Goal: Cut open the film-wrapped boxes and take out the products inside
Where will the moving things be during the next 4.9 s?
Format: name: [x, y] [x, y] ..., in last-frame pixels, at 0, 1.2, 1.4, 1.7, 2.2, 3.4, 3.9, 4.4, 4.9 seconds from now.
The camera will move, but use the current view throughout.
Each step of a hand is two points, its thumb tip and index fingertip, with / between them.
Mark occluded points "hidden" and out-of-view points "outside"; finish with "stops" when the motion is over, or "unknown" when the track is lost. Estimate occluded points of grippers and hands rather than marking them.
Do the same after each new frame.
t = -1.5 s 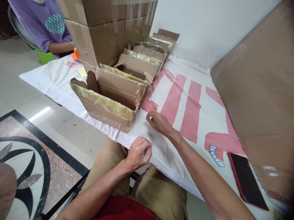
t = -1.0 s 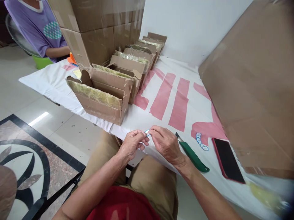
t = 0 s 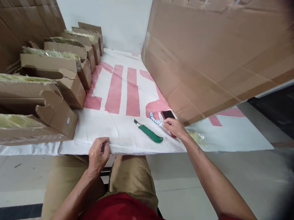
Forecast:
open cardboard box with taped flaps: [34, 113] [34, 113] [34, 113] [34, 113] [34, 113] [25, 114] [23, 113] [9, 110] [9, 110]
left hand: [107, 142]/[110, 140] [107, 142]/[111, 140] [107, 141]/[112, 138] [101, 147]/[106, 144] [63, 144]/[38, 136] [48, 137]/[20, 131] [53, 135]/[22, 128] outside outside
right hand: [163, 123]/[164, 126] [162, 121]/[160, 123] [148, 127]/[147, 127] [110, 141]/[108, 143] [79, 122]/[72, 114] [74, 132]/[69, 123] [75, 133]/[69, 123] [76, 128]/[75, 126] [78, 127]/[78, 126]

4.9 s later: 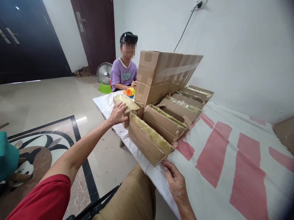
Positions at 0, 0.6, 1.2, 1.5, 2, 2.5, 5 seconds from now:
film-wrapped cardboard box: [126, 108] [124, 107] [110, 111] [93, 126] [142, 197] outside hidden
open cardboard box with taped flaps: [154, 134] [154, 134] [154, 134] [154, 134] [154, 134] [154, 134] [176, 123]
open cardboard box with taped flaps: [178, 113] [178, 113] [178, 113] [178, 113] [178, 113] [178, 113] [194, 108]
left hand: [126, 118]/[128, 108] [115, 97]/[110, 92] [100, 107]/[101, 104] [82, 114]/[82, 117] [101, 172]/[101, 165] [174, 204]/[176, 180] [172, 136]/[162, 122]
right hand: [164, 166]/[161, 163] [130, 175]/[126, 162] [114, 133]/[122, 119] [102, 156]/[107, 138] outside outside unknown

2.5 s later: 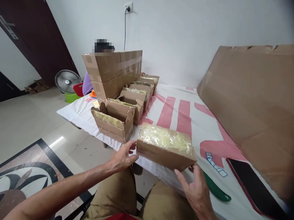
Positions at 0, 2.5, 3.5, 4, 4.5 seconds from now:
green utility knife: [215, 188] hidden [201, 175] [205, 167] [153, 132]
film-wrapped cardboard box: [165, 148] hidden [156, 150] [160, 150] [158, 151]
open cardboard box with taped flaps: [113, 122] [133, 105] [131, 105] stops
open cardboard box with taped flaps: [132, 103] [144, 91] [142, 90] stops
left hand: [135, 156]/[137, 142] [136, 117]/[126, 109] [134, 136]/[135, 131] [140, 134]/[137, 127] [137, 137]/[138, 127]

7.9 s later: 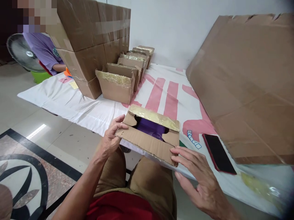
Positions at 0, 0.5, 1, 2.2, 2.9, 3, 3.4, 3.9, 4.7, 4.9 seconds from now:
film-wrapped cardboard box: [151, 134] [151, 132] [151, 134] [152, 123] [158, 117] stops
purple tissue pack: [151, 128] [151, 128] [151, 128] [168, 102] [134, 120] [126, 113] [113, 87] [101, 109] [113, 99] [113, 99]
left hand: [126, 132]/[126, 128] [127, 133]/[127, 132] [129, 131]/[129, 130] [125, 131]/[129, 116] [117, 124]/[119, 98] [113, 116]/[121, 101] [86, 109]/[88, 84] [96, 116]/[97, 111] [110, 108]/[100, 98] [116, 110]/[106, 97]
right hand: [179, 167]/[172, 160] [156, 126]/[156, 114] [158, 121]/[153, 118] [188, 94]/[181, 97] [165, 117]/[158, 91] [148, 143]/[157, 85] [109, 107]/[129, 68] [104, 113]/[113, 102] [115, 114]/[122, 106] [117, 129]/[117, 119]

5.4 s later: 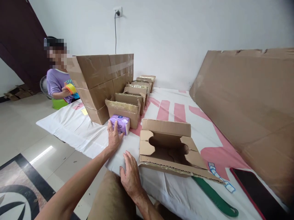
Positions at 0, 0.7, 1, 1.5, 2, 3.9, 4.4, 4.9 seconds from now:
film-wrapped cardboard box: [168, 150] [168, 150] [168, 150] [168, 150] [181, 167] [108, 125] [103, 124] [105, 125]
left hand: [122, 132]/[117, 121] [124, 129]/[119, 117] [119, 140]/[117, 126] [133, 169]/[128, 147] [150, 179]/[143, 145] [91, 135]/[85, 131] [95, 139]/[85, 130] unknown
right hand: [124, 168]/[122, 153] [123, 166]/[121, 153] [122, 168]/[115, 161] [200, 219]/[192, 205] [199, 199]/[208, 179] unknown

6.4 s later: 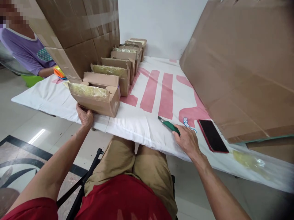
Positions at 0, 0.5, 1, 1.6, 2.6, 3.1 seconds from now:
green utility knife: [171, 126] [164, 119] stops
film-wrapped cardboard box: [95, 96] [97, 96] [99, 97] [99, 96] [102, 97] [104, 98]
left hand: [90, 111]/[81, 102] [89, 112]/[79, 102] [88, 112]/[76, 105] [89, 112]/[77, 105] [90, 112]/[84, 103] [91, 112]/[86, 103]
right hand: [174, 130]/[172, 125] [137, 127]/[136, 121] [126, 137]/[122, 130] [131, 123]/[129, 118] [134, 130]/[131, 123] [134, 130]/[132, 124]

